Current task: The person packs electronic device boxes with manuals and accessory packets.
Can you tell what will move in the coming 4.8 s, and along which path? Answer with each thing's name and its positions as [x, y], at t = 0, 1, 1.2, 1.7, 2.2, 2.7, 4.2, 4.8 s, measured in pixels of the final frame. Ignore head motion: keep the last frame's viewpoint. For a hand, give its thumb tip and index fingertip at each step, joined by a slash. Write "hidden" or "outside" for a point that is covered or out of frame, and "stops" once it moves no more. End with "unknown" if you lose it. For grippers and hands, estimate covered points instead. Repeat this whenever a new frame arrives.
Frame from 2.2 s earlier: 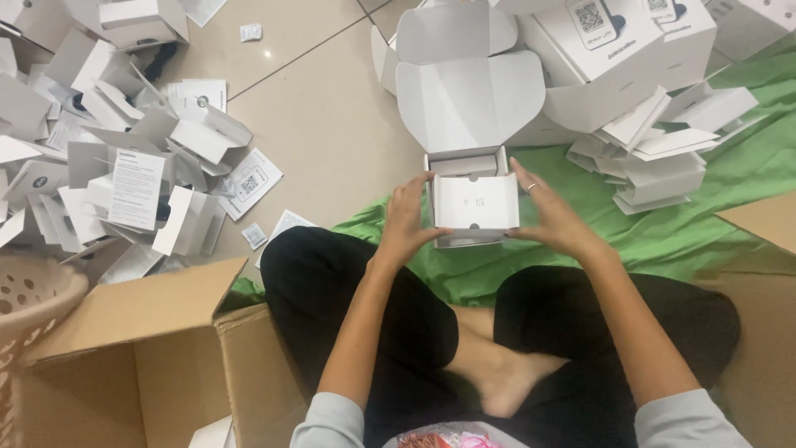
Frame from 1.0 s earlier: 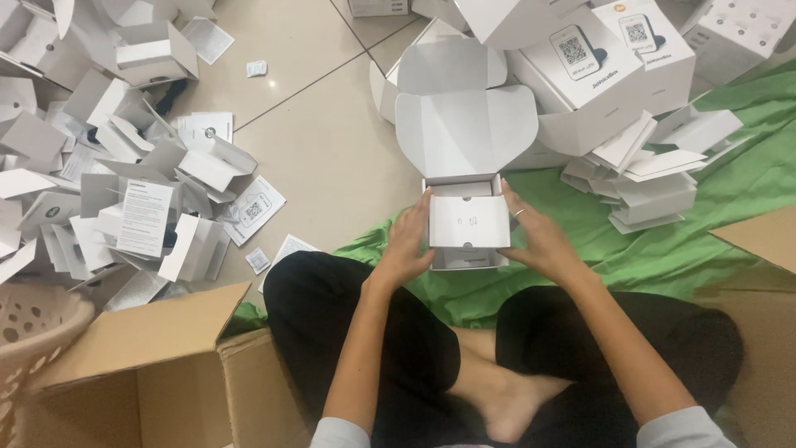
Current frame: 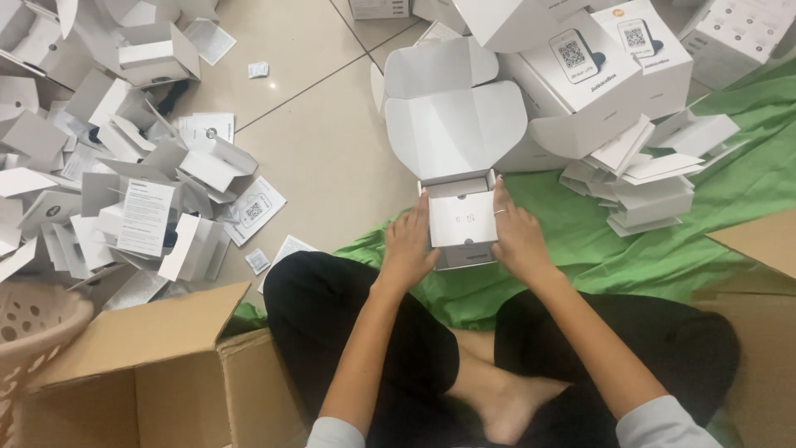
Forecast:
white cardboard insert: [463, 219] [450, 211] [448, 206] [442, 206] [444, 215] stops
left hand: [436, 253]/[421, 193] [429, 238]/[423, 199] [416, 235]/[422, 199] [411, 249]/[421, 227] [439, 250]/[425, 231] [414, 249]/[421, 242] [425, 205]/[414, 186] [410, 210]/[412, 210]
right hand: [499, 246]/[502, 183] [485, 237]/[490, 205] [483, 232]/[485, 210] [470, 242]/[483, 240] [472, 241]/[477, 228] [485, 163]/[506, 152] [502, 201]/[501, 215] [481, 214]/[478, 212]

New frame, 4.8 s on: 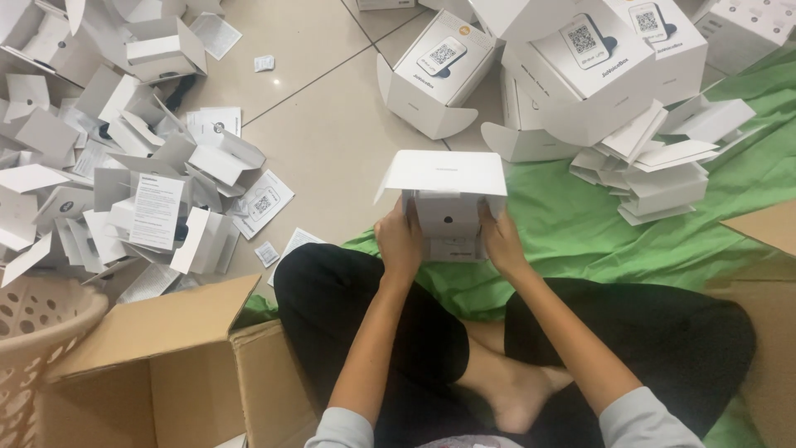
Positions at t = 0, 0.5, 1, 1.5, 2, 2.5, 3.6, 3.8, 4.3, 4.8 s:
left hand: [412, 206]/[414, 205] [415, 221]/[419, 223] [414, 212]/[417, 208] [414, 212]/[416, 212] [416, 212]/[414, 205] [416, 213]/[415, 206] [412, 211]/[413, 212] [412, 209]/[412, 207] [413, 225]/[412, 221] [415, 228]/[418, 223]
right hand: [484, 208]/[481, 205] [486, 229]/[487, 220] [494, 201]/[492, 203] [490, 206]/[490, 228] [493, 205]/[489, 212] [493, 205]/[490, 213] [491, 198]/[491, 213] [493, 200]/[490, 206] [481, 216]/[482, 209] [486, 227]/[485, 218]

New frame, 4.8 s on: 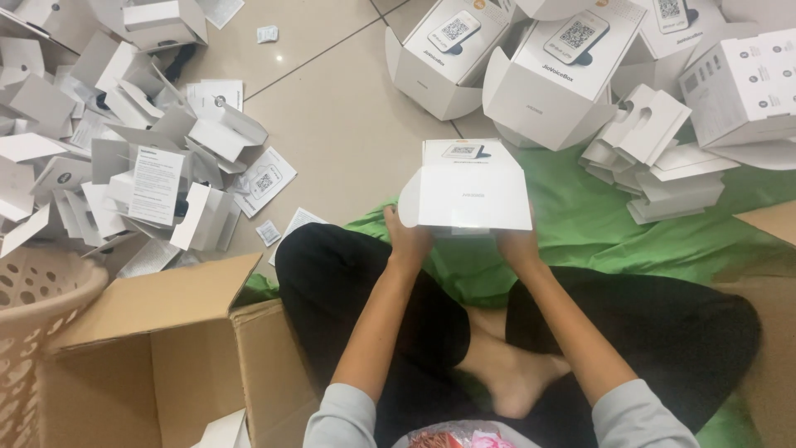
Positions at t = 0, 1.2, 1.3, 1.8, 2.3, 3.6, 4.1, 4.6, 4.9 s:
white JioVoiceBox box: [469, 189] [471, 187] [468, 187] [469, 203] [483, 286] hidden hidden hidden hidden
empty white box with open lid: hidden [714, 42] [714, 42] [714, 42] [714, 42] [704, 40] [578, 44] [421, 49] [354, 98]
left hand: [426, 213]/[430, 207] [454, 201]/[448, 172] [458, 213]/[454, 185] [453, 209]/[427, 177] [371, 185]/[395, 182] [402, 191]/[419, 193] [404, 190]/[422, 192] [408, 191]/[426, 192] [421, 193]/[431, 191]
right hand: [500, 214]/[499, 205] [514, 185]/[505, 172] [505, 193]/[496, 181] [490, 193]/[504, 185] [510, 253]/[495, 256] [692, 117]/[727, 91] unknown

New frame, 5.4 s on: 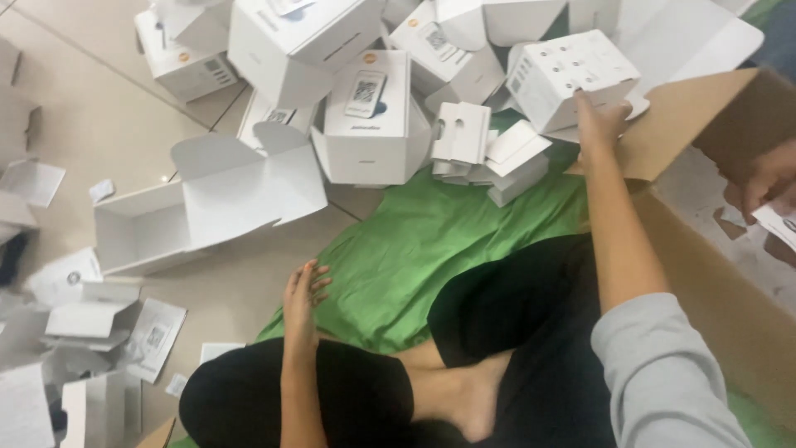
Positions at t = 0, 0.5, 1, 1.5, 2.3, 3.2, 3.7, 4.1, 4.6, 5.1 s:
white box with printed icons: [572, 78] [575, 93] [586, 65] [474, 33] [87, 260] stops
white JioVoiceBox box with open lid: [504, 19] [504, 19] [504, 19] [504, 19] [504, 19] [504, 19] outside outside [348, 192] [354, 250]
left hand: [308, 267]/[317, 262] [301, 274]/[313, 268] [303, 272]/[315, 269] [315, 268]/[326, 263] [314, 268]/[324, 261] [290, 287]/[299, 286] [298, 280]/[305, 280] [308, 270]/[317, 268] [319, 270]/[316, 251] [359, 286]/[339, 279]
right hand: [576, 95]/[620, 90] [596, 100]/[576, 119] [591, 78]/[595, 88] [394, 93]/[395, 76] [394, 145]/[386, 107] [534, 50]/[538, 52] [532, 20]/[531, 22] outside [448, 120]/[413, 129] [415, 230]/[417, 211]

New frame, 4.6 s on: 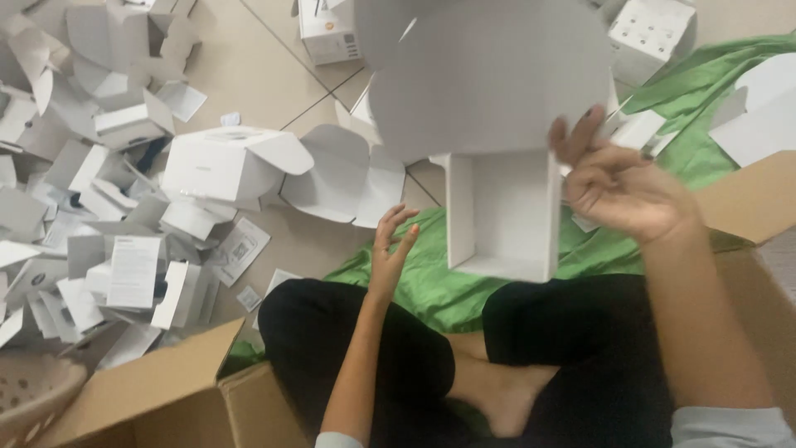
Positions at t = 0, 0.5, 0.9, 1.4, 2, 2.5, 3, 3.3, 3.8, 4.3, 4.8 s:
white JioVoiceBox box with open lid: [500, 156] [441, 223] [420, 221] stops
Jio logo manual: hidden hidden hidden hidden [754, 300] [754, 300] [741, 287] outside outside outside outside
left hand: [413, 228]/[411, 212] [433, 257]/[412, 247] [398, 237]/[388, 228] [400, 224]/[363, 200] [786, 261]/outside [711, 273]/[721, 270] [696, 265]/[694, 259] [739, 259]/[714, 246] [741, 256]/[736, 252] [765, 255]/[758, 244] [730, 252]/[760, 251]
right hand: [603, 120]/[572, 118] [502, 222]/[508, 205] [467, 248]/[468, 225] [534, 227]/[537, 207] outside [726, 310]/[741, 280] [719, 301]/[730, 295] outside/[782, 273] outside outside [764, 317]/outside

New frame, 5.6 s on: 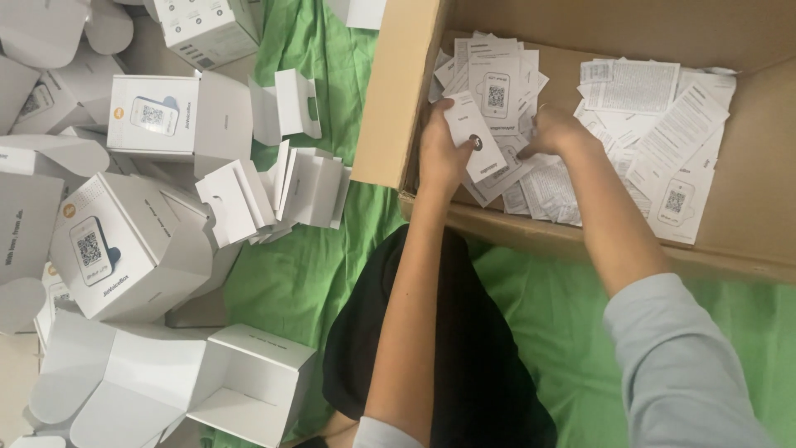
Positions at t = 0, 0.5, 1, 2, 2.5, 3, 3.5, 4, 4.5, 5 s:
Jio logo manual: [475, 139] [465, 115] [466, 116] [459, 105] [426, 61] [137, 256] [300, 397] outside hidden hidden
QR code leaflet: [527, 131] [527, 78] [546, 47] [485, 126] [467, 86] [239, 246] [281, 298] [246, 385] [274, 377] [274, 377]
small accessory packet: hidden hidden hidden hidden [510, 56] [506, 54] [309, 194] [218, 382] [262, 412] hidden
left hand: [466, 139]/[454, 102] [440, 118]/[439, 91] [443, 110]/[455, 102] [474, 121]/[460, 94] [449, 85]/[434, 63] [223, 256]/[188, 240] [249, 328]/[199, 307] [211, 430]/[184, 418] [228, 431]/[215, 426] [229, 425]/[213, 419]
right hand: [522, 159]/[537, 133] [528, 88]/[529, 72] [606, 10]/outside [495, 159]/[500, 156] [518, 76]/[521, 68] [524, 49]/[518, 41] [346, 207]/[333, 189] [232, 382]/[225, 368] [244, 384]/[228, 376] [254, 251]/[235, 220]

